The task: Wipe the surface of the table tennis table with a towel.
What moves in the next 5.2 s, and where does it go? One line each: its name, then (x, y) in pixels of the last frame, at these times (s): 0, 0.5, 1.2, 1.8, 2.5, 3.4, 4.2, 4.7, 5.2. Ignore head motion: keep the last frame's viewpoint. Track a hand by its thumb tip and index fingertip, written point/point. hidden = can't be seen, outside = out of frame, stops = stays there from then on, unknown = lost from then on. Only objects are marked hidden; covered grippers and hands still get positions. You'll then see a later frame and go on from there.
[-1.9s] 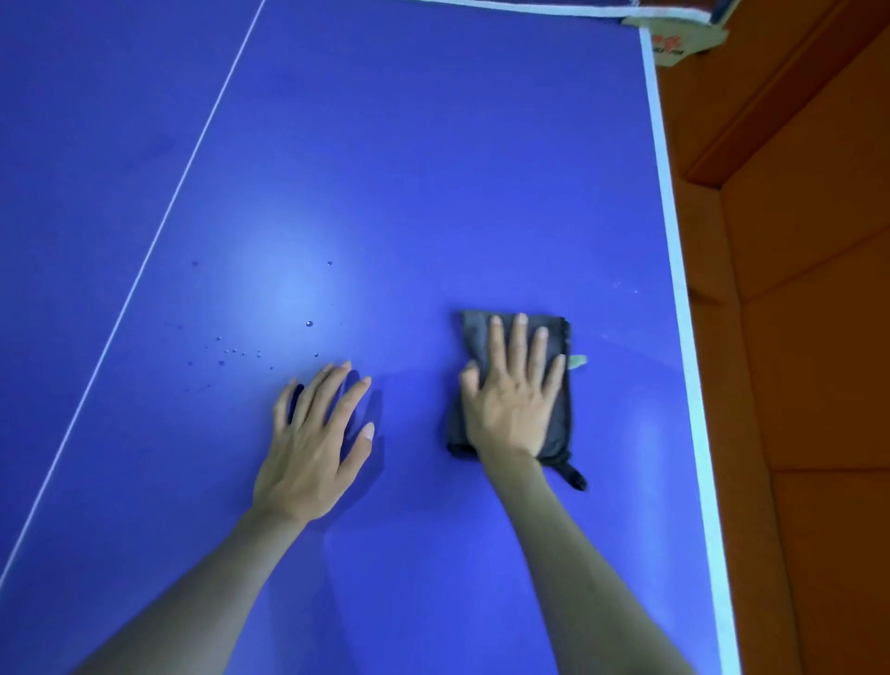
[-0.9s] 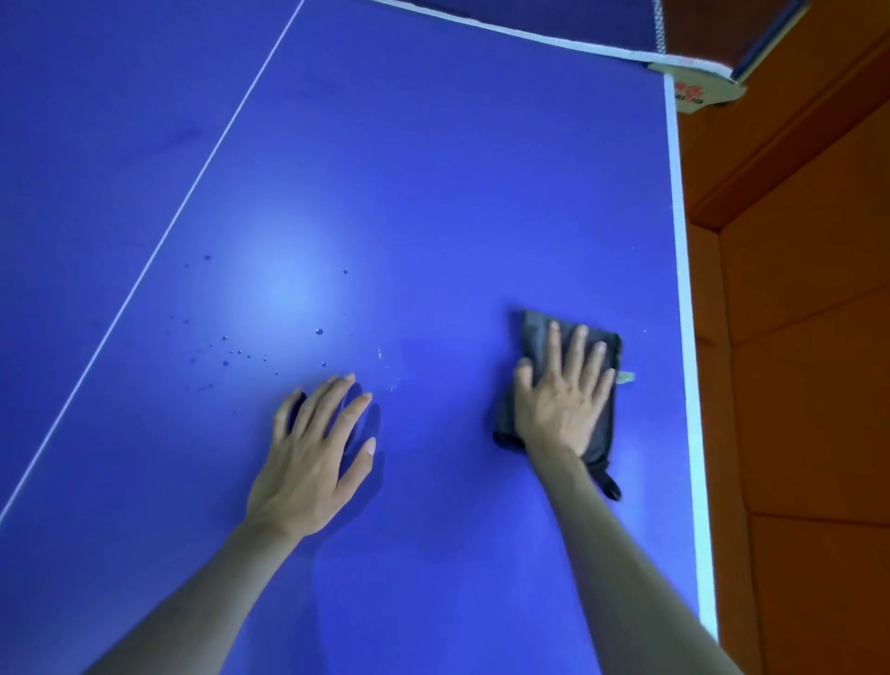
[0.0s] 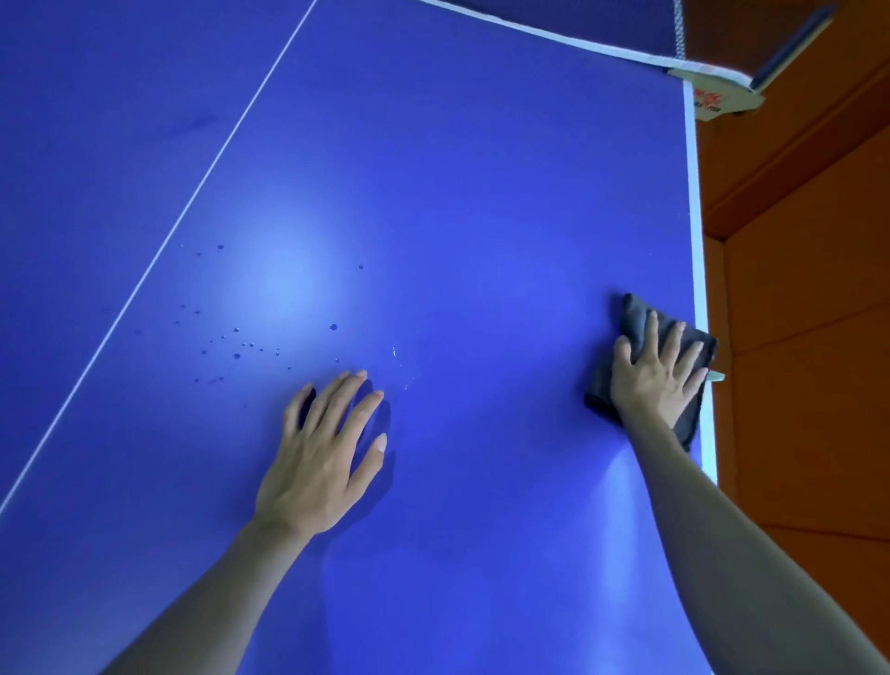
dark gray towel: (654, 372) (467, 347) (565, 378) (326, 319) (363, 333) (146, 389) (322, 472) (68, 465) (305, 614)
left hand: (375, 433)/(368, 396) (371, 431)/(365, 395) (374, 429)/(367, 393) (87, 360)/(106, 338) (63, 363)/(73, 335) (43, 365)/(58, 320) outside outside outside
right hand: (623, 342)/(651, 319) (427, 333)/(444, 292) (532, 356)/(559, 320) (287, 295)/(323, 258) (329, 313)/(366, 282) (88, 366)/(126, 319) (287, 443)/(341, 403) (15, 454)/(51, 394) (268, 582)/(327, 527)

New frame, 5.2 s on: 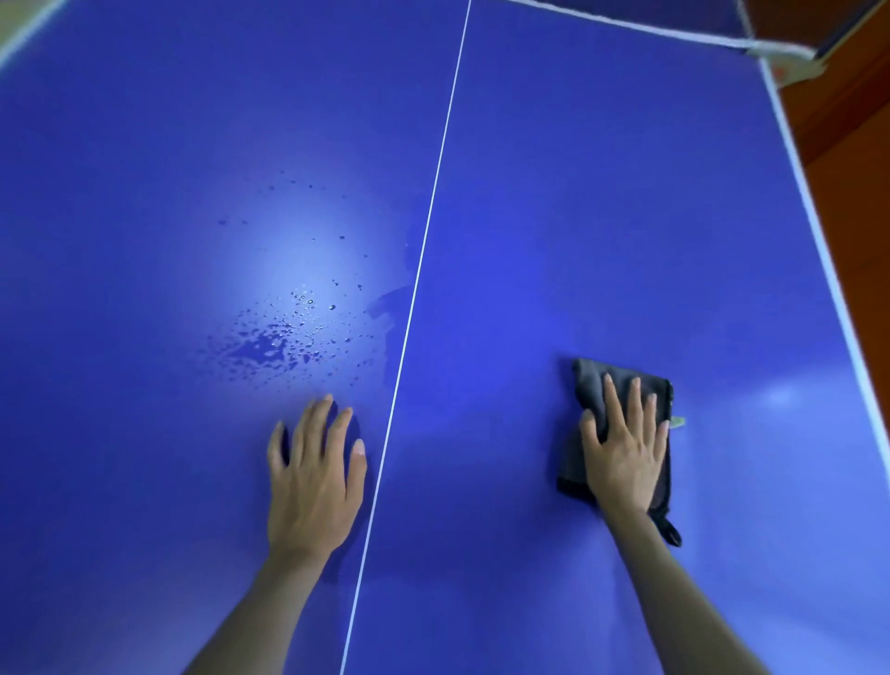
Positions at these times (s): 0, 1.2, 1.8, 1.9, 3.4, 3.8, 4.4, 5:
dark gray towel: (619, 437) (588, 532) (511, 590) (590, 607) outside (415, 634) (448, 378) (460, 248)
right hand: (590, 418)/(612, 385) (559, 507)/(592, 469) (480, 568)/(512, 520) (561, 581)/(598, 541) (466, 645)/(510, 599) (371, 607)/(400, 553) (413, 363)/(432, 323) (429, 240)/(444, 209)

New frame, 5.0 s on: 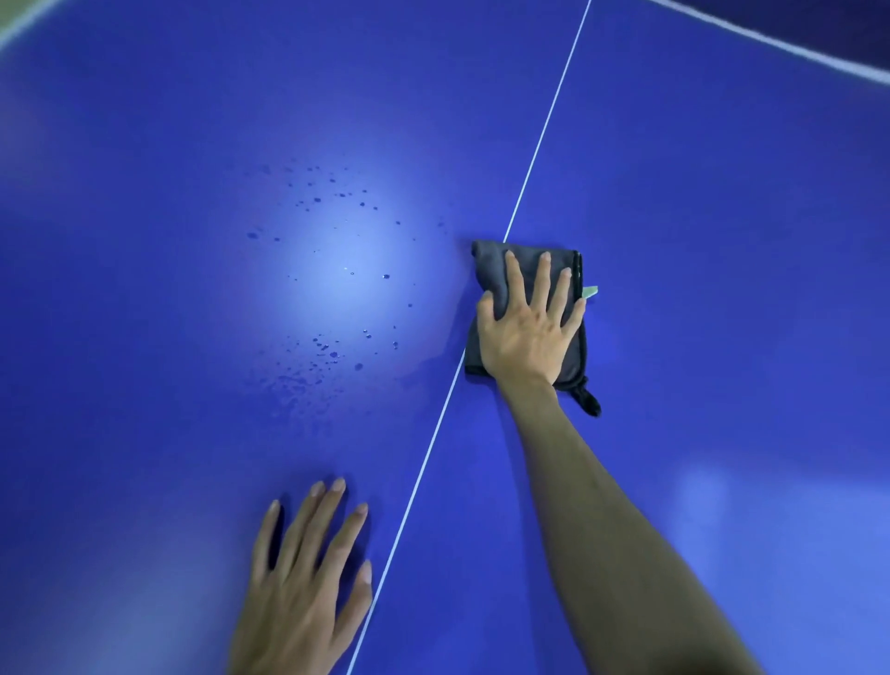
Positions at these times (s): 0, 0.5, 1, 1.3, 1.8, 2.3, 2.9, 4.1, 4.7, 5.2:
dark gray towel: (527, 313) (539, 312) (518, 616) outside (549, 665) (613, 406) (643, 318) outside (683, 541) (719, 376)
left hand: (357, 557)/(355, 501) (362, 564)/(354, 511) (377, 576)/(368, 521) (406, 653)/(398, 588) (461, 531)/(454, 479) (457, 523)/(450, 468) (461, 523)/(452, 472) outside (585, 574)/(597, 535) (601, 496)/(613, 458)
right hand: (492, 297)/(517, 260) (503, 303)/(521, 262) (472, 602)/(498, 539) outside (503, 634)/(539, 575) (577, 384)/(602, 342) (610, 302)/(630, 266) outside (644, 511)/(677, 465) (689, 354)/(712, 316)

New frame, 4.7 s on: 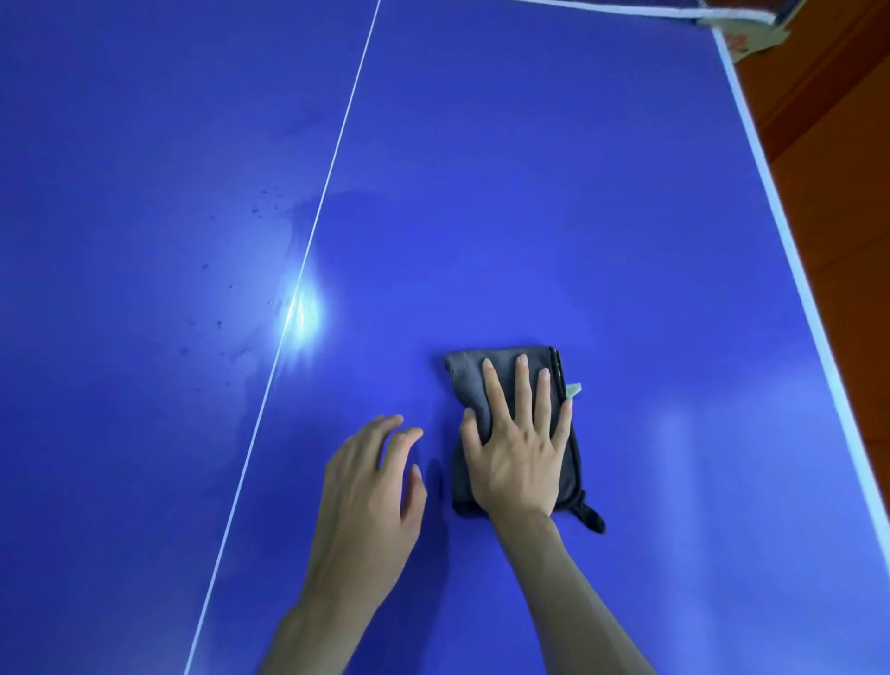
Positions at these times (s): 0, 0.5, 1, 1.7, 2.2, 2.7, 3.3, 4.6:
dark gray towel: (513, 430) (531, 284) (536, 263) (549, 588) outside (585, 511) (587, 260) outside
left hand: (408, 476)/(413, 438) (430, 410)/(433, 373) (447, 432)/(460, 383) (412, 605)/(425, 557) (412, 657)/(424, 604) (473, 523)/(479, 461) (497, 384)/(500, 351) outside
right hand: (475, 413)/(497, 365) (499, 270)/(514, 234) (507, 258)/(512, 223) (509, 581)/(524, 513) outside (542, 490)/(562, 439) (557, 248)/(568, 215) outside

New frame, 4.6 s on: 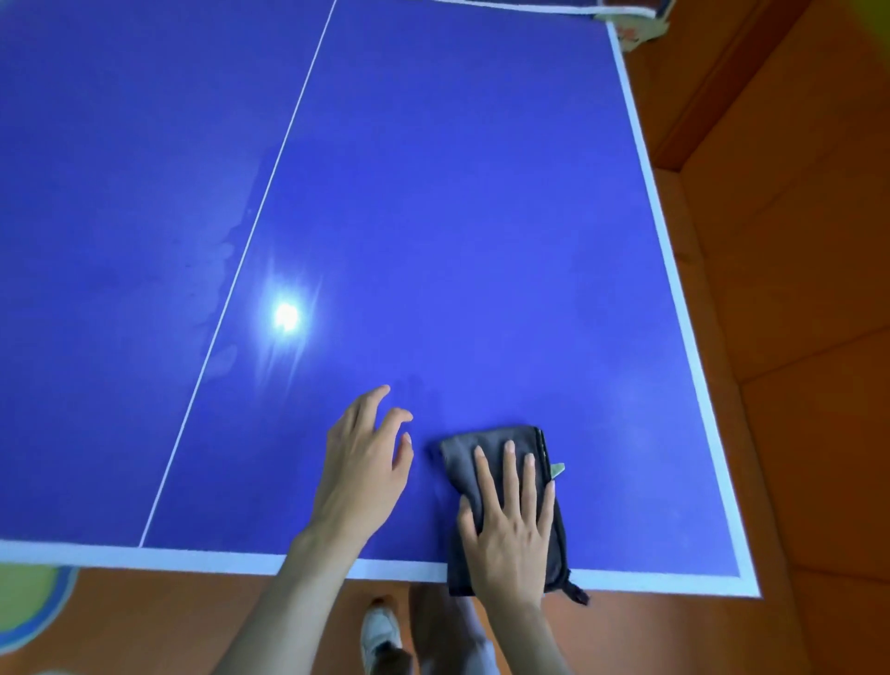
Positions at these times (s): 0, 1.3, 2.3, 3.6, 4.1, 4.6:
dark gray towel: (502, 511) (522, 173) (558, 434) hidden hidden (609, 330)
left hand: (400, 439)/(403, 425) (474, 259)/(470, 244) (470, 427)/(471, 401) (534, 269)/(528, 253) (546, 266)/(535, 246) (562, 359)/(559, 333)
right hand: (472, 503)/(485, 454) (499, 165)/(506, 143) (528, 426)/(538, 385) unknown

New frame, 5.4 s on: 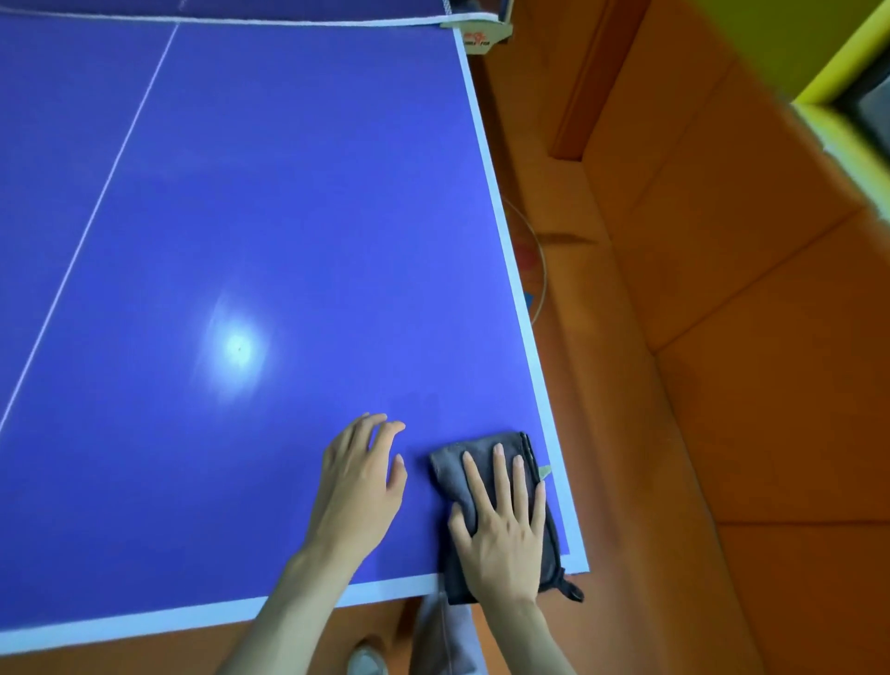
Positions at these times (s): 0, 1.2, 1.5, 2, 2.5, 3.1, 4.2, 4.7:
dark gray towel: (496, 516) (466, 180) (476, 204) (508, 341) (554, 534) (759, 631) (726, 200) hidden
left hand: (392, 461)/(395, 432) (423, 266)/(423, 241) (422, 285)/(424, 260) (435, 372)/(440, 349) (453, 554)/(462, 531) (649, 588)/(650, 563) (594, 205)/(597, 200) (549, 119)/(550, 118)
right hand: (461, 511)/(473, 457) (448, 172)/(450, 155) (459, 204)/(457, 182) (498, 347)/(485, 316) (573, 565)/(529, 511) (761, 616)/(727, 568) (715, 193)/(708, 144) unknown

